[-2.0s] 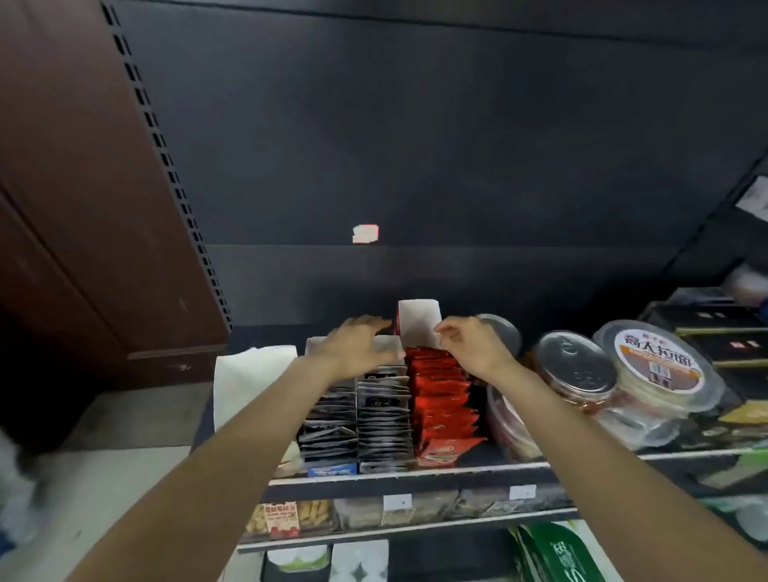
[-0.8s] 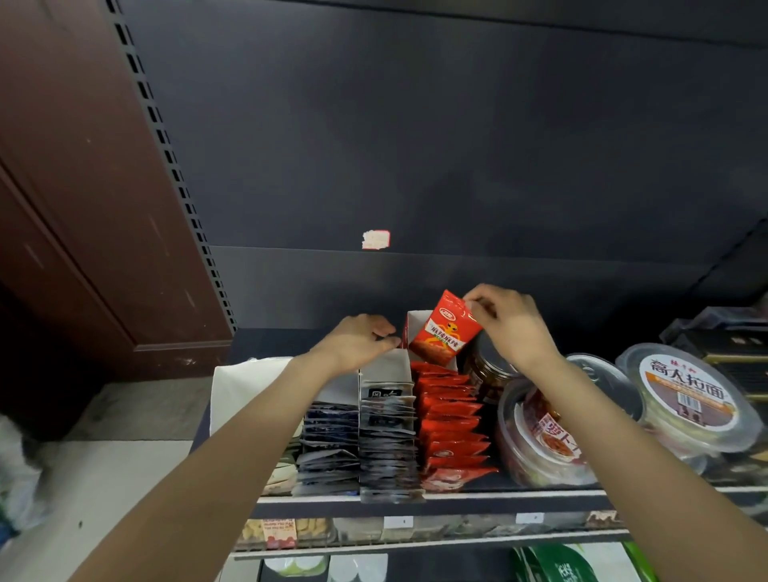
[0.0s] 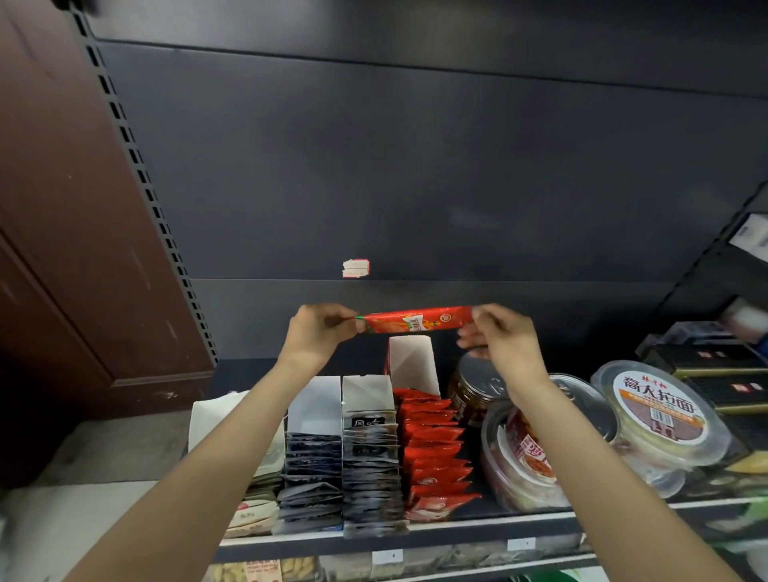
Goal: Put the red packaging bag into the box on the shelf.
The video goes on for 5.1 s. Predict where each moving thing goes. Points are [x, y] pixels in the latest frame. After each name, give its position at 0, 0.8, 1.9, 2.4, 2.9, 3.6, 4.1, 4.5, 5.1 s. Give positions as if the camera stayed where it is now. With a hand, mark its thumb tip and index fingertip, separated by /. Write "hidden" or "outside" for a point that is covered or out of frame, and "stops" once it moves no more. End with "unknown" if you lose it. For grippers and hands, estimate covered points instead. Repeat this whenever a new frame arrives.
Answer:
red snack packet: [415, 320] [395, 337] [425, 338] [403, 352] [403, 350] [404, 368] stops
red snack packet: hidden hidden hidden hidden hidden [414, 394] [423, 368] [435, 326] [419, 324]
left hand: [359, 324]/[361, 321] [345, 336]/[347, 301] [386, 367]/[391, 339] [393, 360]/[393, 334] [389, 360]/[391, 335] [392, 396]/[380, 374] [392, 385]/[383, 362] [390, 338]/[384, 333] [367, 317]/[362, 330]
right hand: [475, 307]/[462, 316] [449, 340]/[457, 298] [453, 307]/[454, 309] [416, 336]/[411, 338] [414, 332]/[412, 331] [404, 391]/[402, 388] [428, 341]/[425, 341] [470, 293]/[468, 297] [483, 318]/[471, 324]

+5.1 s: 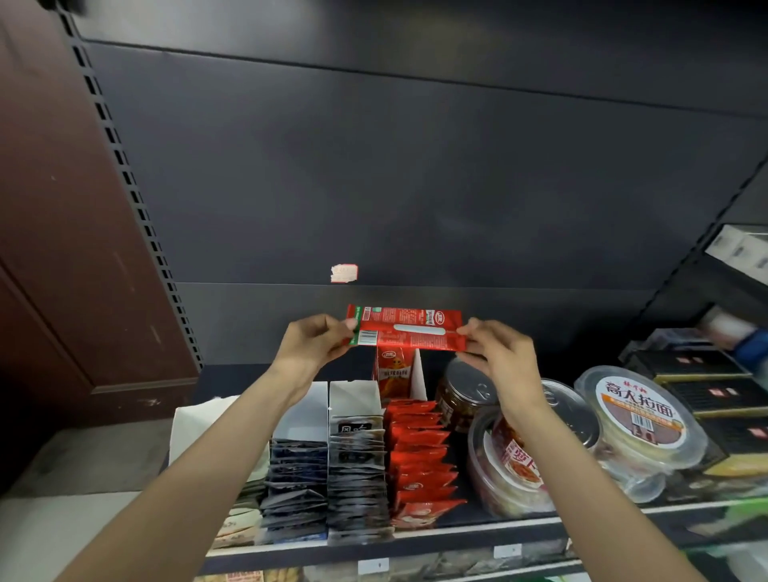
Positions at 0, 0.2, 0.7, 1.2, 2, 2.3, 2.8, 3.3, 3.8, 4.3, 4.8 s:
red snack packet: [406, 329] [404, 330] [403, 333] [416, 331] [395, 362] [392, 361] [388, 361] [394, 355] stops
red snack packet: hidden hidden hidden hidden hidden hidden hidden [409, 399] [413, 386] [428, 329] [408, 314]
left hand: [355, 322]/[350, 334] [364, 344]/[362, 305] [352, 347]/[355, 304] [355, 342]/[360, 343] [347, 377]/[355, 382] [351, 386]/[361, 381] [361, 386]/[365, 379] [378, 391]/[367, 379] [380, 412]/[368, 378] [380, 338]/[381, 350] [353, 324]/[360, 321]
right hand: [469, 323]/[458, 329] [452, 345]/[458, 312] [456, 342]/[453, 308] [455, 318]/[454, 317] [409, 344]/[407, 342] [409, 343]/[404, 337] [405, 352]/[403, 333] [401, 396]/[395, 392] [414, 361]/[407, 362] [463, 288]/[461, 292] [463, 299]/[456, 297]

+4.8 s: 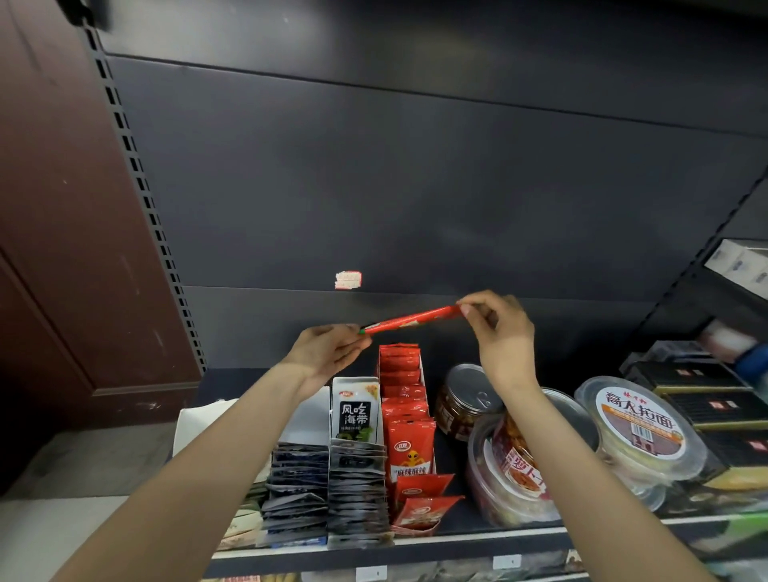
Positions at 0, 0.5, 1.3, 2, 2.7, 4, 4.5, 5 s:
red snack packet: [410, 320] [402, 313] [413, 319] [451, 320] [430, 326] [397, 377] [396, 377] [424, 397]
left hand: [357, 330]/[363, 327] [351, 308]/[356, 281] [358, 326]/[369, 325] [380, 361]/[389, 354] [393, 394]/[405, 392] [384, 419]/[404, 407] [387, 411]/[402, 403] [401, 410]/[405, 405]
right hand: [465, 306]/[458, 305] [445, 331]/[459, 289] [460, 314]/[459, 310] [479, 306]/[481, 302] [455, 309]/[454, 307] [416, 356]/[404, 347] [419, 368]/[409, 350] [436, 417]/[430, 400]

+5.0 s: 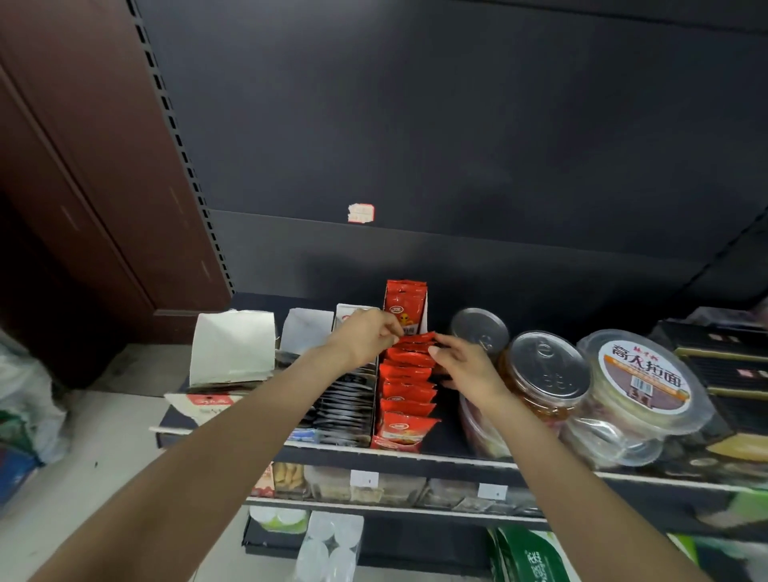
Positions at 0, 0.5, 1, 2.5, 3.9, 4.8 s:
red snack packet: [412, 340] [396, 383] [350, 393] [449, 392] [379, 314] [388, 326]
left hand: [395, 337]/[401, 335] [367, 316]/[370, 315] [335, 293]/[341, 291] [352, 312]/[350, 241] [373, 272]/[385, 268] [404, 323]/[406, 289]
right hand: [427, 347]/[427, 333] [414, 368]/[414, 357] [417, 361]/[417, 351] [478, 305]/[492, 259] [412, 359]/[407, 348] [417, 359]/[409, 356]

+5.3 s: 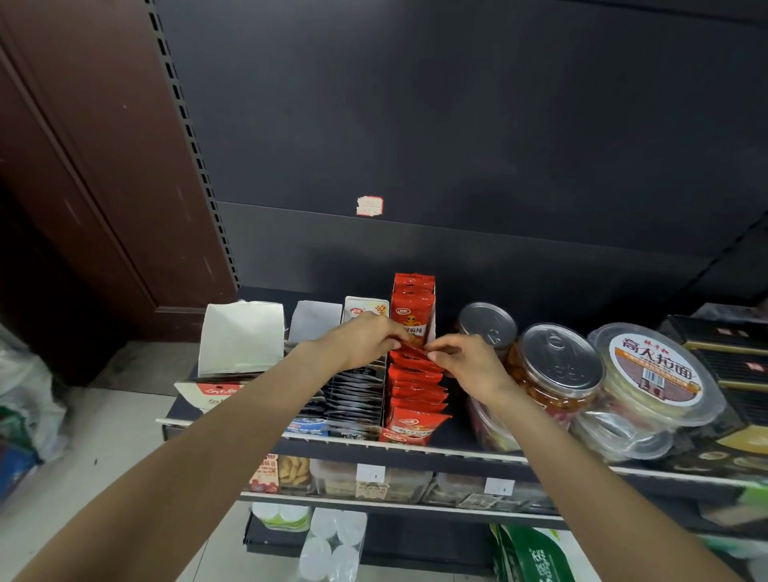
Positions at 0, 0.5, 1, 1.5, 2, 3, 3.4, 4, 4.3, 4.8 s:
red snack packet: [410, 348] [408, 330] [400, 288] [429, 295] [436, 292] [435, 292] [416, 325] [408, 319] [416, 325] [416, 325]
left hand: [398, 343]/[410, 338] [384, 307]/[396, 307] [337, 256]/[348, 249] [365, 301]/[368, 255] [373, 301]/[374, 249] [402, 367]/[399, 329] [399, 383]/[404, 336] [398, 381]/[406, 338] stops
right hand: [426, 354]/[420, 347] [431, 356]/[426, 343] [450, 299]/[435, 314] [481, 307]/[491, 263] [484, 300]/[502, 259] [459, 274]/[455, 253] [435, 316]/[423, 304] [426, 305]/[421, 295] [428, 321]/[423, 306] [441, 334]/[430, 333]

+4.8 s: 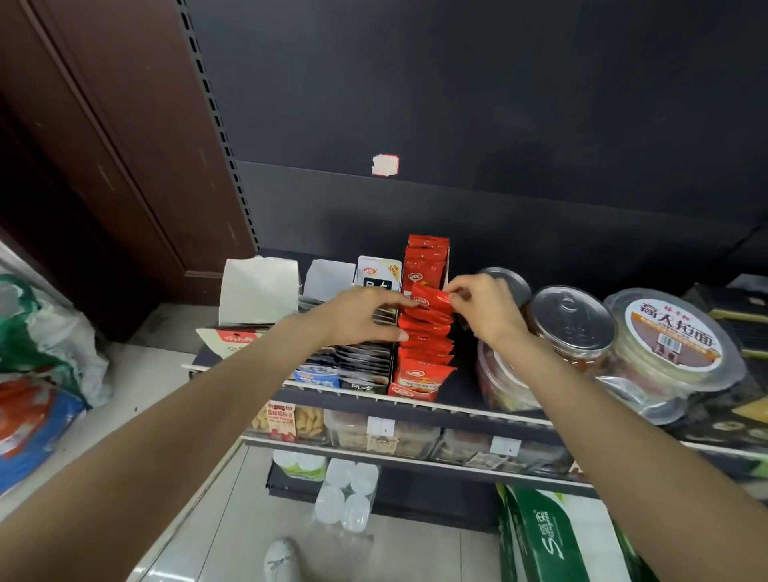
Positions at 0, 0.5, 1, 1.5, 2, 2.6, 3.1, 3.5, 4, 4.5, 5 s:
red snack packet: [432, 300] [468, 232] [447, 241] [439, 240] [441, 243] [442, 258] [434, 272] [420, 287] [415, 279] [415, 279] hidden
red snack packet: hidden hidden hidden hidden hidden hidden hidden hidden [425, 310] [417, 310] [437, 275]
left hand: [408, 336]/[416, 301] [418, 277]/[407, 250] [385, 221]/[397, 241] [381, 252]/[382, 198] [377, 257]/[387, 237] [393, 283]/[382, 248] [388, 288]/[380, 254] [386, 289]/[381, 252] [387, 291]/[381, 251] [387, 291]/[380, 251] [389, 280]/[383, 242]
right hand: [451, 294]/[440, 293] [534, 224]/[528, 216] [517, 240]/[508, 237] [484, 262]/[496, 220] [495, 240]/[486, 220] [476, 235]/[476, 228] [447, 239]/[442, 232] [433, 270]/[421, 254] [412, 304]/[409, 296] [415, 304]/[413, 299] [443, 244]/[441, 244]

